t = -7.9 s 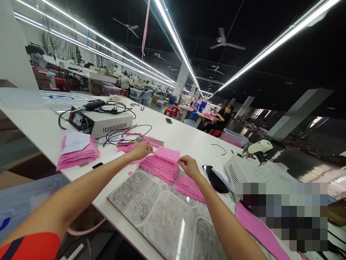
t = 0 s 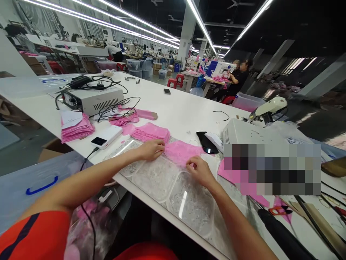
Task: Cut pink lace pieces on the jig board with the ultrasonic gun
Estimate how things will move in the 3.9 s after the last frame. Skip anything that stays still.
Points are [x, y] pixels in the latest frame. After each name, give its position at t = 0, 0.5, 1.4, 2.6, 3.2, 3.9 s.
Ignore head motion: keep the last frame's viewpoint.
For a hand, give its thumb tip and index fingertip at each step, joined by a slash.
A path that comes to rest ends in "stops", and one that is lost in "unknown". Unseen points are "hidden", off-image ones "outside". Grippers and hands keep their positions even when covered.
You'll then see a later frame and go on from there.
pink lace piece: [178, 153] [152, 175] [155, 174] stops
pink lace piece: hidden [180, 150] [179, 149] [180, 149] [185, 148] [214, 183]
left hand: [162, 152]/[162, 154] [137, 164]/[141, 166] [173, 148]/[173, 144] [175, 146]/[175, 141] [174, 146]/[173, 141] [194, 179]/[195, 180]
right hand: [188, 165]/[186, 167] [175, 162]/[173, 162] [184, 153]/[182, 154] [180, 153]/[179, 145] [196, 142]/[193, 140] [230, 191]/[229, 197]

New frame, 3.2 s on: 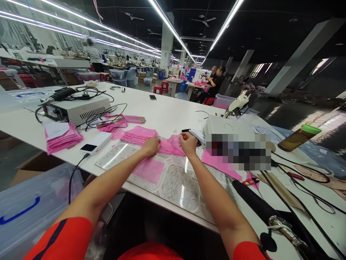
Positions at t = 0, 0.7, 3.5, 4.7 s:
pink lace piece: [172, 144] [196, 168] [192, 187] [192, 187]
left hand: [163, 145]/[162, 141] [182, 169]/[183, 170] [154, 170]/[161, 168] [203, 164]/[205, 159]
right hand: [181, 137]/[178, 136] [211, 172]/[211, 177] [183, 247]/[179, 254] [229, 179]/[230, 172]

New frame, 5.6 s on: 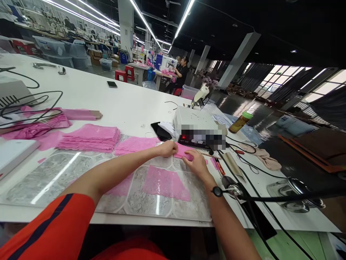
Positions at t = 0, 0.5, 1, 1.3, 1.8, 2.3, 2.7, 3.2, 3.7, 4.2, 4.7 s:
plain pink fabric piece: [190, 153] [187, 153] [165, 179] [167, 179] [165, 180] [154, 185] stops
plain pink fabric piece: hidden hidden hidden hidden [164, 174] [124, 173] [102, 183] [110, 182] [101, 182] stops
right hand: [184, 157]/[183, 154] [189, 165]/[187, 166] [179, 192]/[175, 192] [180, 195]/[177, 190] [185, 182]/[181, 182] [137, 169]/[129, 170] [122, 171]/[119, 172] [140, 173]/[140, 176] [132, 179]/[129, 180] [130, 188]/[129, 192] [126, 200]/[120, 196]

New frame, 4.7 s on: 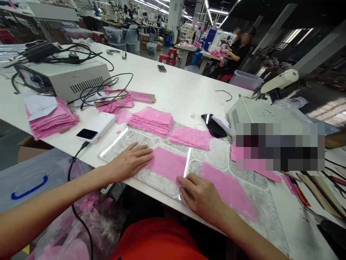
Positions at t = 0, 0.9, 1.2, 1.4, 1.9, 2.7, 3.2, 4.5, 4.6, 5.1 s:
plain pink fabric piece: [228, 189] [244, 188] [246, 189] [238, 186] [237, 185] [227, 183] [224, 182] [222, 185] [222, 185] [221, 182]
plain pink fabric piece: [166, 163] [163, 153] stops
left hand: [148, 162]/[155, 158] [198, 183]/[212, 175] [200, 189]/[215, 183] [206, 186]/[212, 174] [207, 181]/[215, 177] [199, 180]/[208, 178] [198, 180]/[209, 178] [200, 183]/[201, 182] [202, 182]/[201, 182] [203, 181]/[201, 182]
right hand: [183, 186]/[177, 180] [265, 210]/[257, 202] [266, 220]/[257, 208] [262, 218]/[254, 207] [267, 218]/[257, 208] [263, 213]/[257, 211] [263, 213]/[257, 210] [259, 222]/[255, 216] stops

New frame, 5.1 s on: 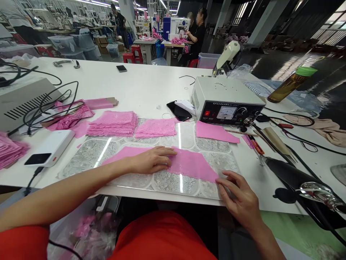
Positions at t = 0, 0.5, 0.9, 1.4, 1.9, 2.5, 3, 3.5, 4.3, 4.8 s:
black ultrasonic gun: [291, 178] [291, 178] [291, 178] [291, 178] [322, 192] outside [335, 206] [322, 200] [304, 205] [235, 179]
left hand: [168, 167]/[169, 169] [168, 169]/[168, 170] [172, 169]/[184, 169] [203, 177]/[218, 179] stops
right hand: [221, 185]/[216, 181] [222, 184]/[217, 181] [230, 184]/[225, 182] [256, 176]/[286, 182] unknown

